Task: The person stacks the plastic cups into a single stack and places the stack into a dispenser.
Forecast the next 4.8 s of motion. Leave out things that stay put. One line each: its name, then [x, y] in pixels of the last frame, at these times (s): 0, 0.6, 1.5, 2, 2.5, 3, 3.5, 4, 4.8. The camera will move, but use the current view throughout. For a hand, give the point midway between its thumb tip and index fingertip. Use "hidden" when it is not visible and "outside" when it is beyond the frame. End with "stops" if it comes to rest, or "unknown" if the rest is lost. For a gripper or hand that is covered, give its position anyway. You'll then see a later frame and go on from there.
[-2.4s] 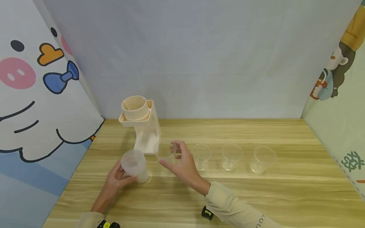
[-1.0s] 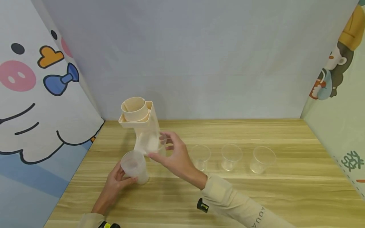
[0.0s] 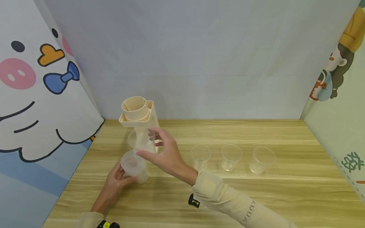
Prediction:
clear plastic cup: [143, 143] [136, 142] [128, 147] [128, 148] [129, 152] [132, 161] [133, 162] stops
right hand: [144, 139] [136, 138] [128, 142] [129, 142] [130, 145] [134, 152] [133, 155] [135, 155] [140, 155]

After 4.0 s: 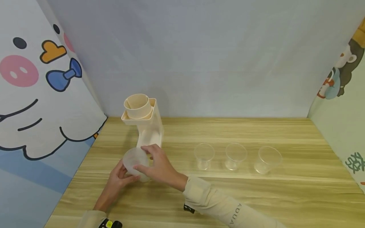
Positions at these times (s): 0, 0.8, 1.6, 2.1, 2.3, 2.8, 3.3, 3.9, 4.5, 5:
right hand: [138, 154] [143, 154] [155, 151] [164, 151] [169, 151] [181, 148] [191, 146] [199, 147] [200, 149] [200, 151]

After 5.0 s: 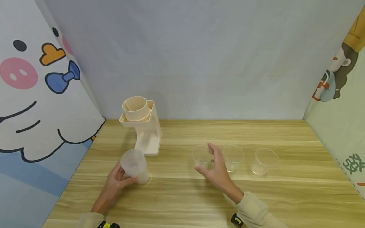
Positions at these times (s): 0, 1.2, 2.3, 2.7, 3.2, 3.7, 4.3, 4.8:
clear plastic cup: [201, 157] [198, 157] [193, 153] [191, 152] [186, 152] [183, 150] [177, 149] [170, 148]
right hand: [198, 152] [194, 152] [191, 148] [189, 147] [185, 146] [181, 144] [175, 143] [170, 143]

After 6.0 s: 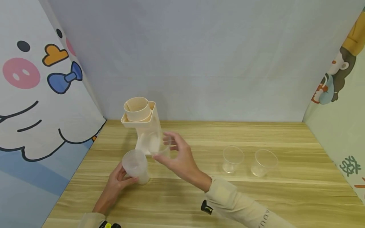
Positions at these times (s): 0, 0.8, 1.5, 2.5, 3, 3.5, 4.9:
clear plastic cup: [160, 146] [148, 145] [138, 144] [130, 147] [130, 152] [133, 157] [134, 163]
right hand: [158, 142] [148, 143] [138, 140] [132, 142] [130, 146] [133, 151] [135, 155]

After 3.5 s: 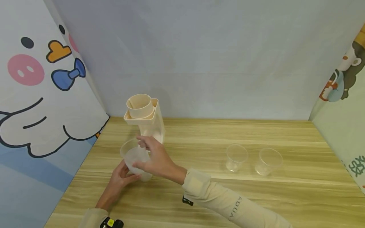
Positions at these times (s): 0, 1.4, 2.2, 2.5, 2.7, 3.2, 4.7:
right hand: [136, 148] [138, 152] [145, 153] [149, 151] [153, 152] [159, 152] [190, 150]

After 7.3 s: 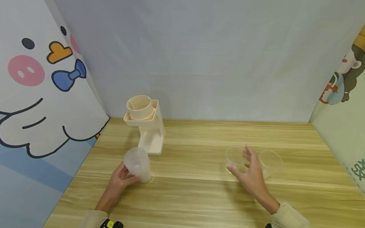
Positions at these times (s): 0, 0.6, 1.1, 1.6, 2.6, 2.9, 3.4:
clear plastic cup: [236, 159] [236, 159] [233, 159] [230, 158] [221, 157] [216, 156] [208, 154]
right hand: [232, 154] [229, 157] [226, 156] [225, 155] [216, 154] [212, 153] [204, 151]

